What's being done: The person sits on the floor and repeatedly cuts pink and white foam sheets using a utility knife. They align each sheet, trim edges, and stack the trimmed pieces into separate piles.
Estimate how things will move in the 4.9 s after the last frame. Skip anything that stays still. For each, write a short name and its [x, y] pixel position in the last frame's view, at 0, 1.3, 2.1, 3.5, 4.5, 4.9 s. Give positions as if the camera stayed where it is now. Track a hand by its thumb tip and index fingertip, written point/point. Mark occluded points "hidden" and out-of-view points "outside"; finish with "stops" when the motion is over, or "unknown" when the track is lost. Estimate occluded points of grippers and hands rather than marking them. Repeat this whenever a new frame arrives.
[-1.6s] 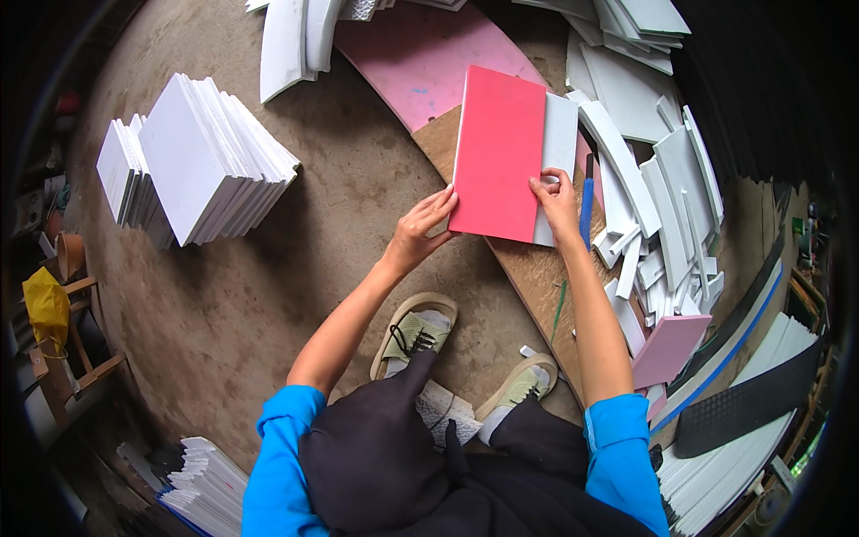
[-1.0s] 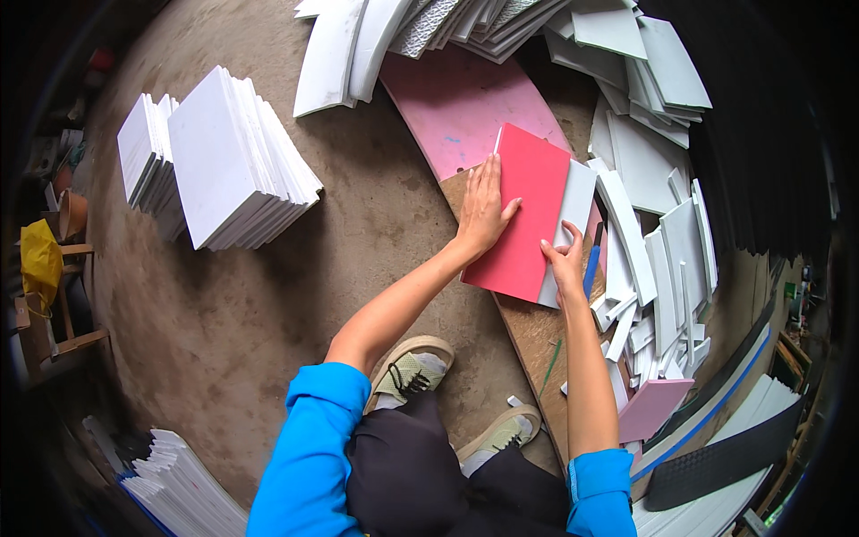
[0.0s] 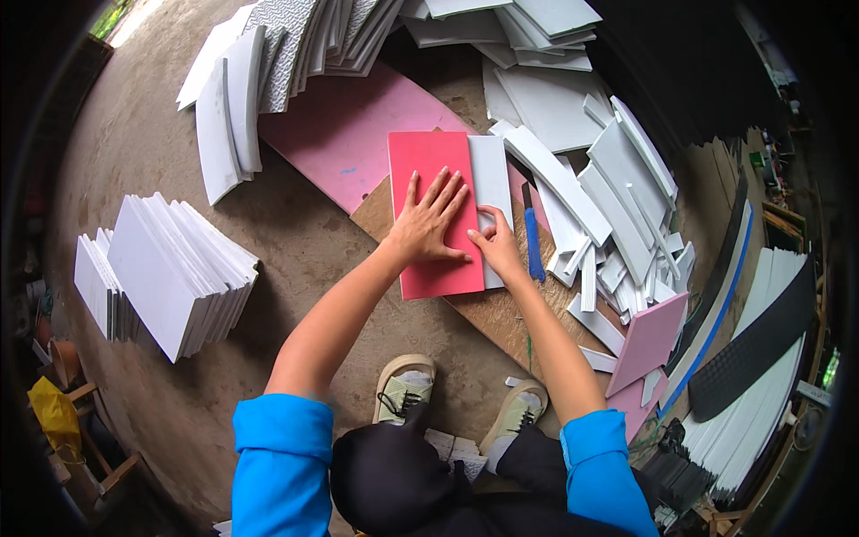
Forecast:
white rectangular foam sheet: [481, 204] [477, 215] [482, 230] [471, 212] [477, 198] [479, 211]
blue utility knife: [532, 236] [493, 192] [474, 194] [508, 285] [483, 254] [483, 328]
left hand: [470, 260]/[464, 184] [453, 271]/[452, 180] [454, 270]/[452, 181] [445, 268]/[444, 176] [452, 267]/[453, 179] [451, 261]/[454, 174]
right hand: [475, 233]/[485, 211] [485, 184]/[491, 188] [467, 180]/[467, 195] [499, 263]/[501, 276] [475, 232]/[473, 239] [480, 313]/[483, 325]

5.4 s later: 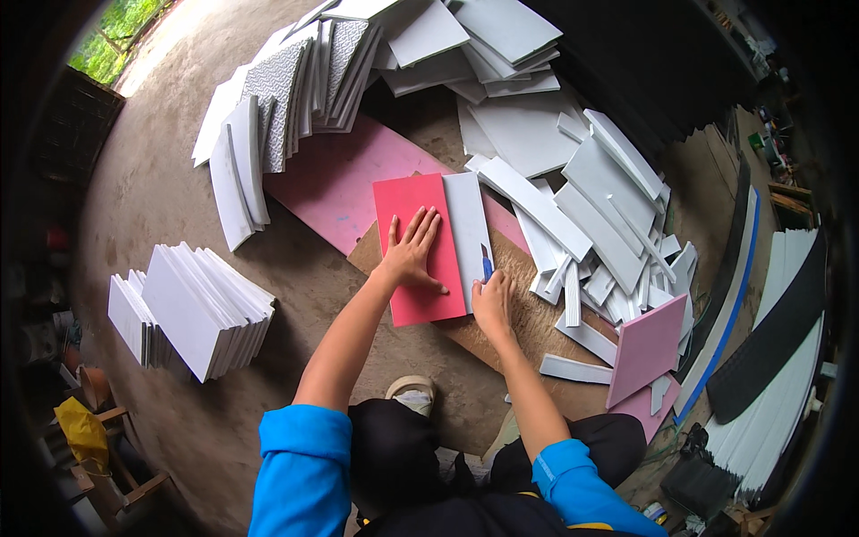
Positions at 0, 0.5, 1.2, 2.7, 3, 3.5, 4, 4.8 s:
red rectangular template sheet: hidden hidden hidden hidden [485, 218] [458, 182] [451, 212] [380, 243]
white rectangular foam sheet: hidden hidden hidden [523, 195] [435, 200] [407, 160] [288, 210] [226, 269]
blue utility knife: [489, 273] [497, 274] [552, 245] [499, 277] stops
white foam offcut strip: hidden [469, 238] [516, 223] hidden [521, 215] stops
right hand: [477, 281]/[494, 276] [476, 276]/[494, 271] [530, 258]/[545, 253] [562, 265]/[552, 221] [491, 305]/[497, 233] [479, 249]/[492, 220] [474, 232]/[491, 221] [267, 303]/[262, 259]

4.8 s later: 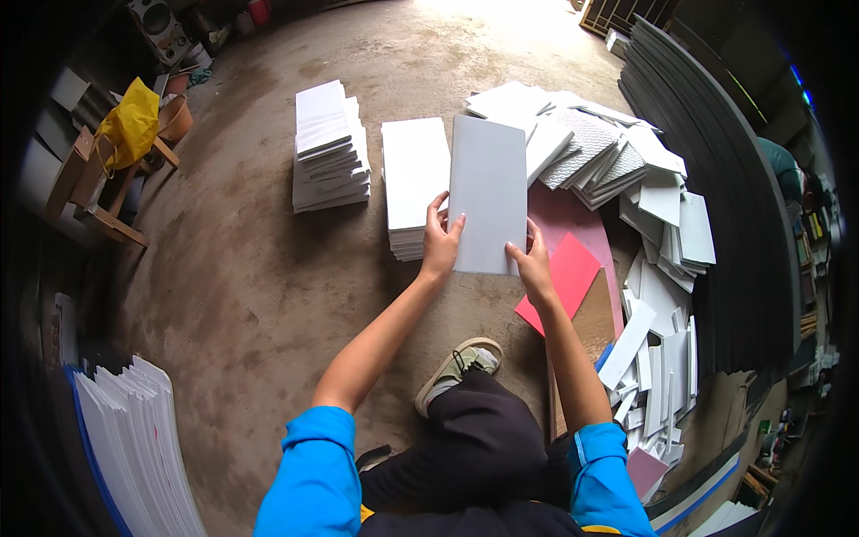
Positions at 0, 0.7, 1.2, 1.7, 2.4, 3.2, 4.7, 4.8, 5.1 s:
red rectangular template sheet: [564, 281] [564, 281] [564, 281] [564, 281] [564, 281] [564, 281] [536, 241] [531, 239] [540, 237]
white rectangular foam sheet: [487, 195] [420, 173] [421, 166] [428, 173] stops
wide white foam sheet: [674, 369] [674, 369] [674, 369] [674, 369] [674, 369] [729, 353] [578, 309] [573, 307] [589, 305]
left hand: [460, 215]/[445, 197] [412, 199]/[387, 174] [463, 210]/[446, 177] [617, 332]/[622, 323] [605, 381]/[617, 362] [687, 331]/[686, 324] [514, 261]/[505, 235] [515, 265]/[507, 238] [571, 318]/[584, 293]
right hand: [505, 244]/[522, 220] [447, 206]/[465, 184] [490, 229]/[499, 207] [644, 404]/[643, 399] [642, 412]/[653, 401] [725, 396]/[731, 391] [595, 339]/[601, 333] [592, 340]/[599, 333] [652, 362]/[653, 351]

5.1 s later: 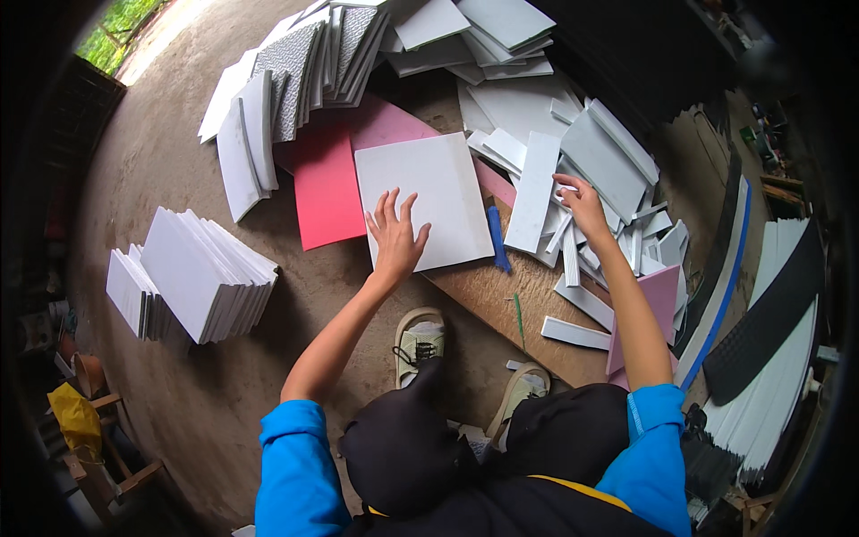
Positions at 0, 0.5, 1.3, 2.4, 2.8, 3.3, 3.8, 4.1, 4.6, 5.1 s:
wide white foam sheet: [424, 201] [424, 201] [424, 201] [424, 201] [424, 201] [369, 206] [370, 202] [371, 202] [375, 196] [368, 169]
pink square template sheet: [647, 317] [653, 319] [654, 229] [419, 204] stops
left hand: [425, 229]/[412, 196] [616, 297]/[631, 265] [580, 242]/[562, 215] [406, 267]/[367, 240] [409, 274]/[368, 245] [406, 281]/[380, 238] [398, 282]/[380, 242] [398, 283]/[383, 242] [397, 258]/[372, 225] [399, 209]/[364, 187]
right hand: [562, 190]/[554, 176] [647, 361]/[647, 356] [641, 274]/[651, 260] [487, 227]/[486, 202] [487, 224]/[492, 197] [488, 217]/[495, 199] [487, 217]/[492, 198] [486, 216]/[492, 197] [486, 216]/[498, 193] [481, 220]/[488, 186]

